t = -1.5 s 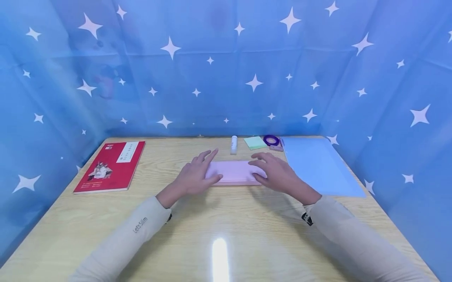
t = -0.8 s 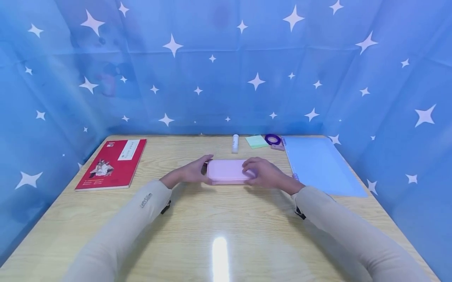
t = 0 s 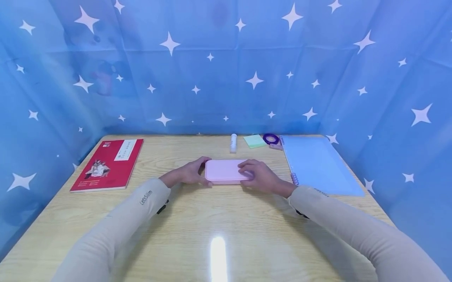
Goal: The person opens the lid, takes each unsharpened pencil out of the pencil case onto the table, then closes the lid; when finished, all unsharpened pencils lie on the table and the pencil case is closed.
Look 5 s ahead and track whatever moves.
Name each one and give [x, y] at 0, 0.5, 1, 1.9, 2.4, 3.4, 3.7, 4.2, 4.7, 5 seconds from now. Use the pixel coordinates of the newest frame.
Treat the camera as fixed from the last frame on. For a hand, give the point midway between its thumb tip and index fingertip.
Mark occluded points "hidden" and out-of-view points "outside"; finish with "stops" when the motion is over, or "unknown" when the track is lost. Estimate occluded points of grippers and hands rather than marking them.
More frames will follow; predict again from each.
pink pencil case: [231, 172] [231, 172] [231, 171] [231, 171] [231, 171] [230, 171] [233, 171] [235, 166] stops
right hand: [246, 178] [245, 177] [246, 174] [245, 171] [245, 169] [246, 171] [247, 169] [258, 146] [263, 152] [263, 155]

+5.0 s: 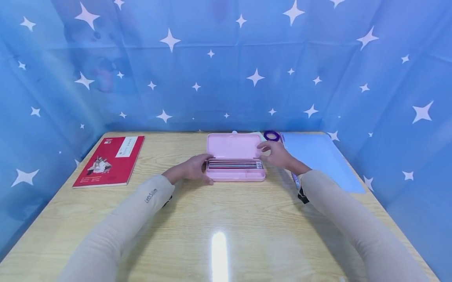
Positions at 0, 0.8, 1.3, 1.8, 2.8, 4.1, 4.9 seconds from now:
teal striped pencil: hidden hidden hidden hidden [234, 163] [236, 185] [238, 188]
right hand: [264, 152] [251, 164] [249, 166] [249, 166] [250, 165] [254, 184] [256, 190]

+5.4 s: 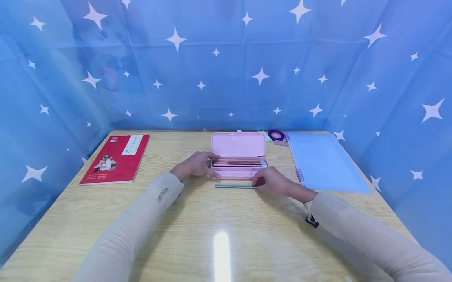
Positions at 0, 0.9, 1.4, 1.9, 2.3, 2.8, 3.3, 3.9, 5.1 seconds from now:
red striped pencil: hidden hidden hidden [240, 164] [240, 163] [243, 169] [248, 178] [245, 181] [244, 184]
right hand: [260, 188] [272, 175] [262, 161] [263, 164] [265, 164] [270, 170] [276, 178] [269, 182] [269, 188]

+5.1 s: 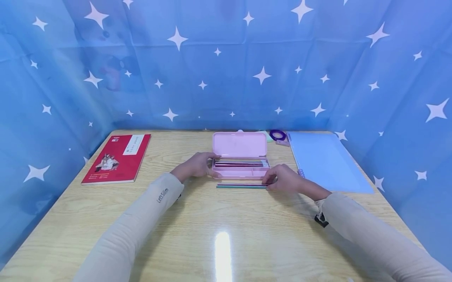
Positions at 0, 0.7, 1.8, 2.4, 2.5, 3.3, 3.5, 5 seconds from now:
teal striped pencil: hidden hidden [241, 164] [243, 164] [244, 166] [247, 192] stops
right hand: [271, 188] [268, 168] [267, 165] [273, 167] [274, 168] [278, 191] stops

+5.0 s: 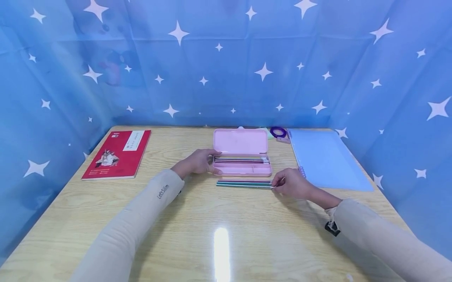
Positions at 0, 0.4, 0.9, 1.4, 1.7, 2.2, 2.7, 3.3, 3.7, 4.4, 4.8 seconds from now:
red striped pencil: hidden hidden hidden hidden hidden [240, 162] [241, 163] [246, 176] [248, 190] stops
right hand: [279, 190] [279, 188] [280, 183] [266, 163] [263, 161] [264, 163] [266, 162] [274, 177] [277, 190] stops

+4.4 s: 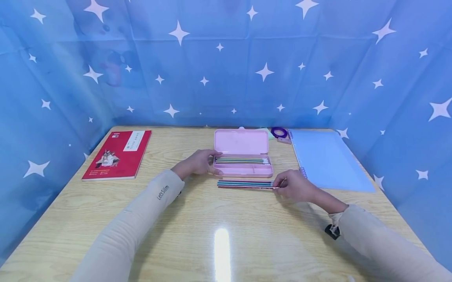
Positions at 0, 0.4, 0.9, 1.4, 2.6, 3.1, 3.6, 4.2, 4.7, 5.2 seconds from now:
red striped pencil: hidden hidden hidden hidden [242, 163] [245, 164] [247, 183] [246, 189] stops
right hand: [280, 191] [279, 191] [281, 189] [268, 172] [264, 166] [271, 168] [277, 187] [273, 192] stops

